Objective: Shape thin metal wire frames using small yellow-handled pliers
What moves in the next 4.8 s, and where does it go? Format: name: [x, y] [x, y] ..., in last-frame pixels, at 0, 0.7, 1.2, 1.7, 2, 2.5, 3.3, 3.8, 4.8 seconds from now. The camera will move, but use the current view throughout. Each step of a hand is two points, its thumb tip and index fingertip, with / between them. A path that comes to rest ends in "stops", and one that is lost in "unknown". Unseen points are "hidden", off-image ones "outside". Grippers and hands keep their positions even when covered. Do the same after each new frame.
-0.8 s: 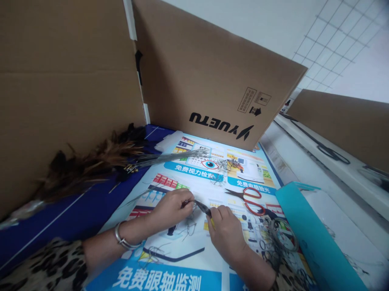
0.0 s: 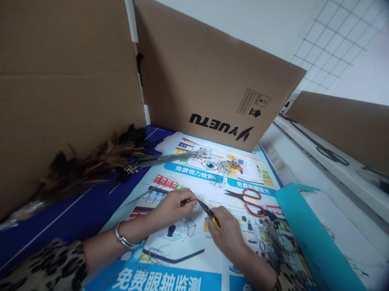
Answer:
thin metal wire frame: [194, 207] [193, 209] [192, 209] [192, 210] [192, 210] [192, 212] stops
left hand: [194, 202]/[194, 208] [191, 204]/[191, 209] [192, 204]/[190, 209] [192, 205]/[191, 210] [191, 205]/[191, 210] [192, 208]/[191, 211] [192, 212]/[188, 214] stops

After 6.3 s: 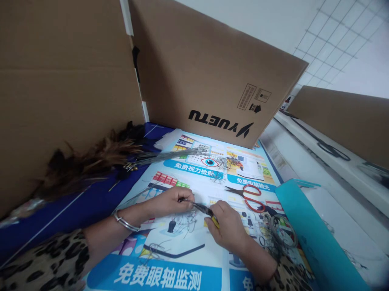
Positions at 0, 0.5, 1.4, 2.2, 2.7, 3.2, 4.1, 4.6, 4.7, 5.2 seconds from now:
small yellow-handled pliers: [210, 213] [209, 213] [209, 213] [217, 208] [215, 209] stops
right hand: [210, 219]/[211, 214] [210, 219]/[212, 216] [209, 218]/[212, 216] [214, 212]/[216, 210] stops

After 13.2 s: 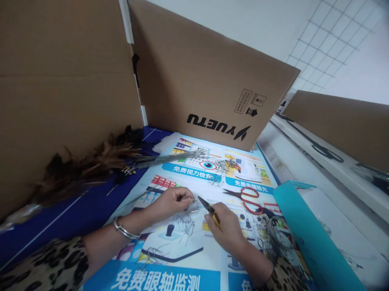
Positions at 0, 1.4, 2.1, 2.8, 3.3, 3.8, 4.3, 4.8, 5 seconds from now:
small yellow-handled pliers: [212, 211] [207, 227] [215, 227] [211, 234] [213, 226] [217, 219] stops
thin metal wire frame: [190, 209] [191, 193] stops
small tangle of looped wire pieces: hidden [189, 226] [189, 226] [189, 226] [189, 224] [192, 220] stops
left hand: [192, 201]/[192, 204] [188, 188]/[188, 192] stops
right hand: [209, 216]/[211, 215] [214, 227]/[213, 229] [215, 233]/[214, 225] [209, 242]/[214, 235] [213, 233]/[215, 229] [217, 223]/[219, 221] [217, 222]/[218, 217] [212, 225]/[217, 222] [214, 223]/[219, 220]

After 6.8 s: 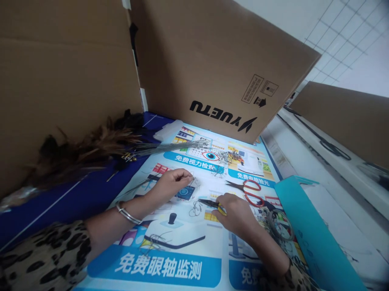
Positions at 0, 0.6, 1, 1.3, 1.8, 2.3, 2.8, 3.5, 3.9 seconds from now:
small yellow-handled pliers: [217, 205] [214, 205] [215, 198] [217, 201] [218, 208] [222, 216] [221, 221] [216, 212] [218, 213]
small tangle of looped wire pieces: [195, 209] [195, 209] [200, 199] [196, 201] stops
right hand: [216, 210]/[219, 204] [214, 208]/[217, 208] [221, 203]/[219, 201] [217, 204]/[219, 201] [219, 212]/[222, 210] [221, 220]/[226, 219] [221, 226]/[224, 222] [219, 215]/[221, 214] [220, 218]/[223, 215]

